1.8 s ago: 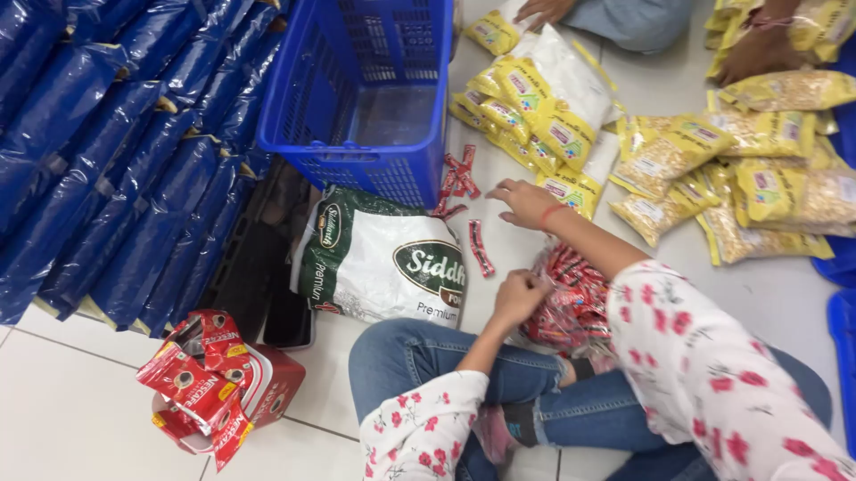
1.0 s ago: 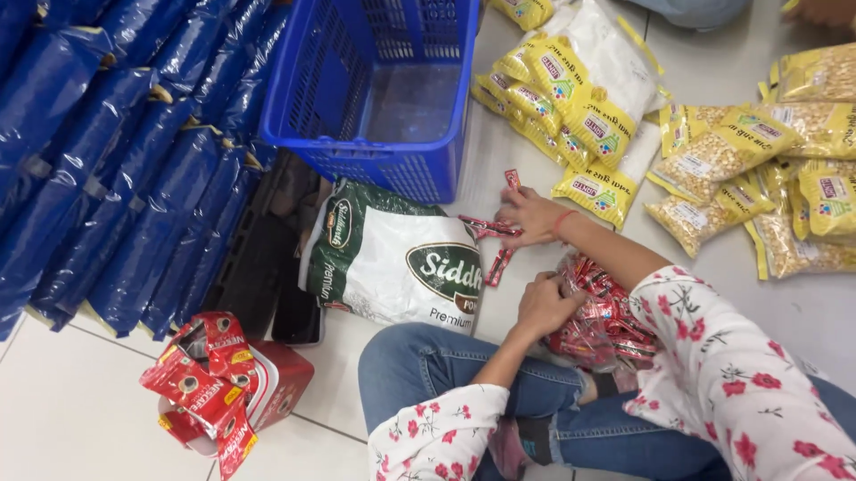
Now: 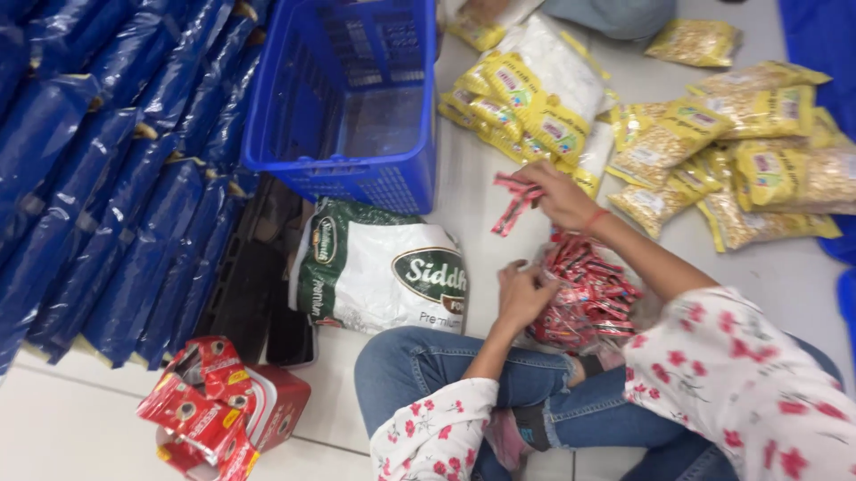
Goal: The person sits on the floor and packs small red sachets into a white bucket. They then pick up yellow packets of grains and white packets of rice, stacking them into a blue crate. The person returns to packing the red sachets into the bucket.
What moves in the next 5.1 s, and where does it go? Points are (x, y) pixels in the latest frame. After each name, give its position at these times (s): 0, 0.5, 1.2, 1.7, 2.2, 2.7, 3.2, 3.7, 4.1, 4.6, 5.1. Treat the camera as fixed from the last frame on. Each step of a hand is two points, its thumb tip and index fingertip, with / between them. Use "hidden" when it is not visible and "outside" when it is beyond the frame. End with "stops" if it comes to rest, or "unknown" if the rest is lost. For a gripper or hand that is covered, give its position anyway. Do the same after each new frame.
clear plastic bag of red sachets: (584, 294) (571, 303) (562, 301) (565, 292) (570, 296) (568, 298) (567, 304) (572, 304) (572, 302) (565, 304) (563, 307)
bunch of small red sachets: (516, 199) (564, 275) hidden hidden hidden hidden hidden hidden hidden hidden hidden
left hand: (558, 284)/(540, 284) (534, 269)/(532, 281) (523, 259)/(523, 278) (538, 269)/(534, 282) (538, 270)/(536, 283) (552, 286)/(545, 282) (548, 279)/(542, 279) (550, 290)/(544, 287) (552, 291)/(542, 288) (543, 278)/(536, 275) (536, 270)/(534, 261)
right hand: (541, 197)/(514, 178) (576, 268)/(544, 249) (541, 289)/(533, 274) (548, 229)/(528, 212) (568, 243)/(559, 244) (556, 316)/(537, 281) (561, 271)/(547, 259) (562, 287)/(550, 254) (582, 260)/(580, 252) (546, 271)/(547, 261) (542, 274)/(529, 262)

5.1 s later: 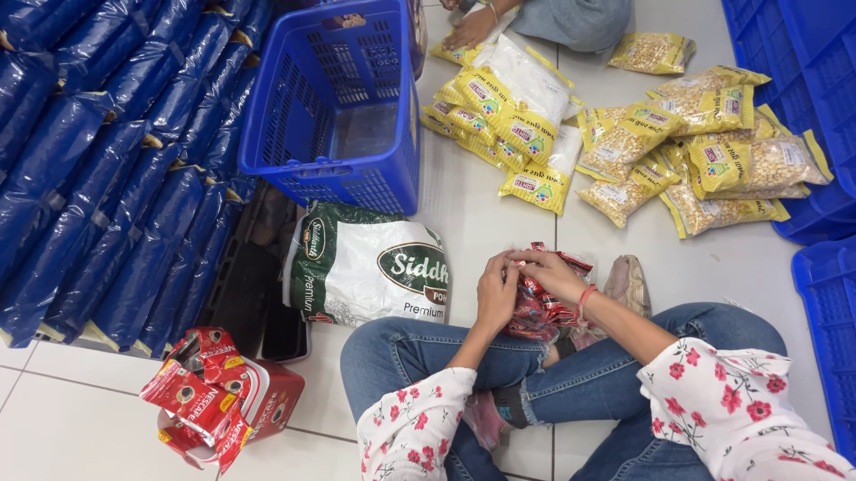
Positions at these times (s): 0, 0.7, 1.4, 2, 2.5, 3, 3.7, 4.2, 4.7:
clear plastic bag of red sachets: (543, 297) (552, 291) (554, 296) (555, 288) (533, 244) (512, 247) (522, 255) (509, 244) (509, 246)
left hand: (513, 262)/(512, 254) (521, 270)/(522, 277) (524, 268)/(523, 275) (514, 260)/(515, 263) (496, 251)/(495, 253) (492, 256)/(494, 255) (550, 322)/(509, 238) (519, 269)/(469, 240) (505, 270)/(471, 242)
right hand: (522, 268)/(510, 258) (532, 247)/(528, 228) (538, 275)/(533, 270) (556, 262)/(583, 268) (548, 224)/(544, 207) (504, 253)/(497, 242) (516, 247)/(512, 240) (536, 244)/(519, 234) (522, 264)/(517, 243)

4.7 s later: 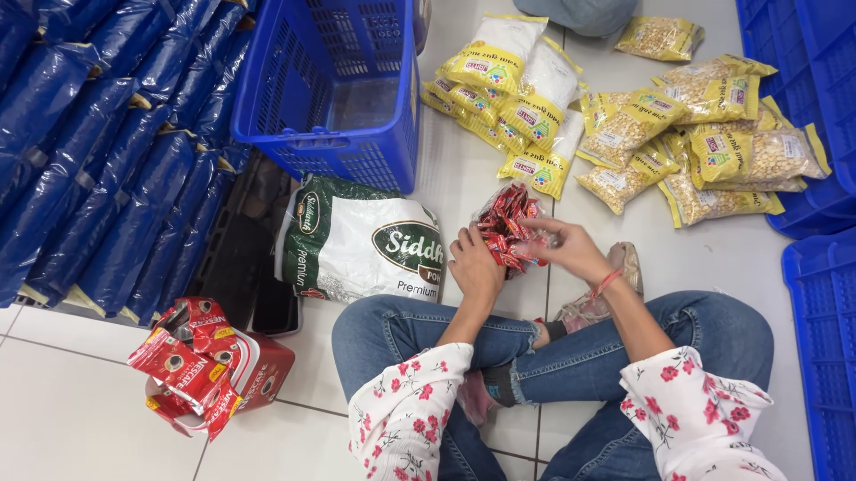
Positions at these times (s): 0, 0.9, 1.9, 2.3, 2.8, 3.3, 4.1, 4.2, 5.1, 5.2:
clear plastic bag of red sachets: (511, 230) (490, 233) (481, 204) (476, 214) (470, 217) (474, 213) (471, 219) (473, 216) (460, 224) (457, 223)
left hand: (504, 255)/(472, 224) (498, 258)/(450, 199) (493, 252)/(446, 194) (488, 230)/(466, 240) (459, 230)/(456, 235) (479, 223)/(463, 223) (478, 236)/(457, 236) (479, 235)/(459, 242) (464, 225)/(464, 241) (461, 225)/(460, 238)
right hand: (524, 248)/(519, 227) (516, 258)/(507, 254) (489, 230)/(511, 220) (496, 219)/(505, 222) (480, 236)/(490, 235) (488, 226)/(490, 236) (488, 222)/(492, 223) (488, 223)/(496, 221) (490, 221)/(492, 208) (488, 221)/(488, 208)

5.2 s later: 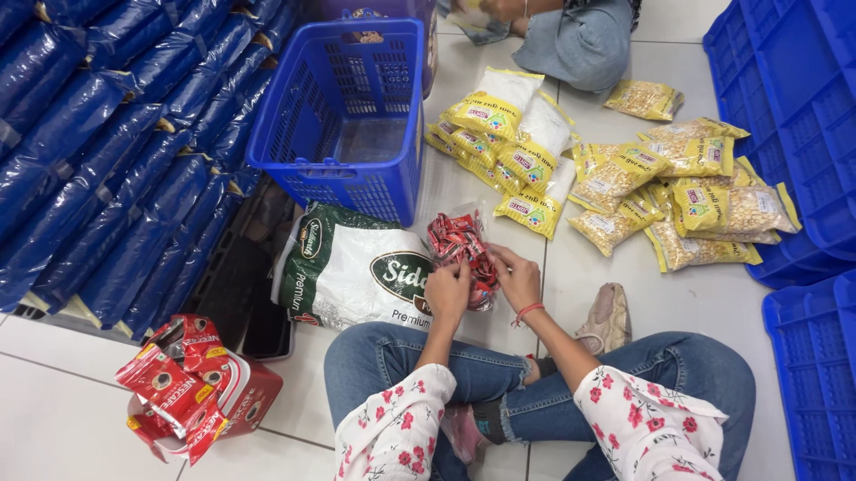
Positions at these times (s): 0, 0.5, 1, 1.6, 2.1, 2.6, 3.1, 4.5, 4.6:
clear plastic bag of red sachets: (463, 257) (464, 251) (486, 253) (475, 269) (475, 266) (495, 262) (489, 261) (512, 279) (510, 278)
left hand: (467, 258)/(464, 271) (473, 263)/(457, 273) (476, 260)/(476, 276) (477, 261)/(476, 265) (470, 255)/(470, 251) (490, 262)/(467, 254) (478, 257)/(464, 240) (490, 270)/(488, 267) (488, 270)/(486, 265)
right hand: (492, 256)/(493, 244) (497, 269)/(484, 254) (523, 264)/(513, 239) (499, 268)/(492, 257) (498, 262)/(495, 253) (529, 245)/(520, 251) (512, 250)/(517, 254) (511, 269)/(509, 254) (511, 269)/(509, 254)

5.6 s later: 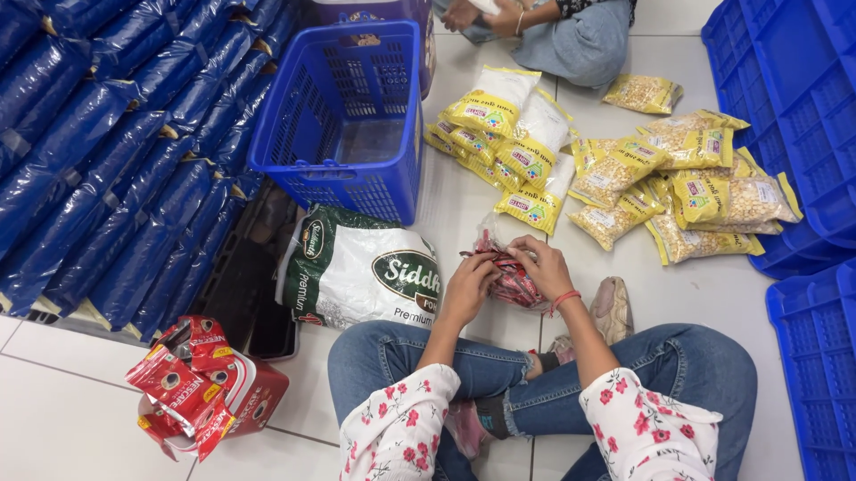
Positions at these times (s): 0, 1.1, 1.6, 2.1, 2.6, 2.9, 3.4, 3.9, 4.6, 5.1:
clear plastic bag of red sachets: (510, 274) (518, 302) (506, 303) (503, 291) (506, 256) (506, 252) (451, 213) (444, 204) (457, 191) (457, 191)
left hand: (496, 276)/(495, 272) (497, 277)/(497, 274) (491, 267)/(486, 266) (480, 256)/(458, 237) (471, 257)/(457, 238) (471, 256)/(460, 240) (457, 249)/(441, 230) (455, 251)/(444, 232) (407, 282)/(404, 262) (201, 432)/(153, 469)
right hand: (513, 250)/(516, 247) (507, 278)/(509, 275) (496, 287)/(502, 283) (506, 268)/(514, 266) (529, 247)/(537, 248) (535, 247)/(539, 250) (480, 207)/(481, 212) (476, 198)/(480, 203) (425, 270)/(430, 251) (251, 372)/(271, 354)

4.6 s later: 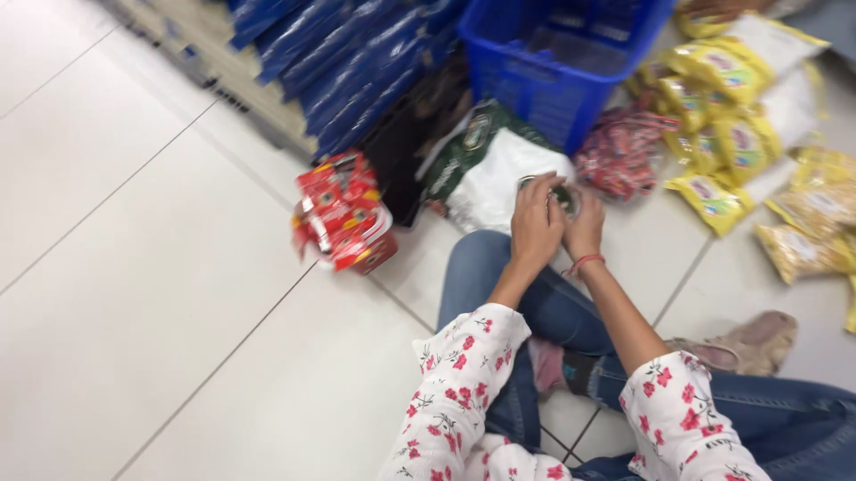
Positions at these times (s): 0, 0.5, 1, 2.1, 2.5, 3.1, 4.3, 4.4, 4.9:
red and white Nescafe bucket: (349, 220) (340, 234) (373, 180) (735, 179) (724, 167) stops
strip of red Nescafe packets: (337, 218) (337, 218) (353, 172) (706, 163) (707, 184) (683, 192) (680, 240) (681, 246) (677, 254)
left hand: (552, 200)/(560, 179) (317, 245)/(274, 254) (345, 199)/(312, 179) (660, 206)/(649, 166) (691, 242)/(683, 216) (662, 214)/(661, 215) (677, 237)/(678, 234) (677, 240)/(679, 237) (676, 245)/(678, 243)
right hand: (557, 202)/(571, 186) (372, 216)/(389, 211) (425, 183)/(415, 182) (729, 210)/(727, 206) (712, 221)/(710, 206) (672, 238)/(670, 237) (693, 244)/(691, 237) (692, 248)/(692, 240) (686, 253)/(682, 247)

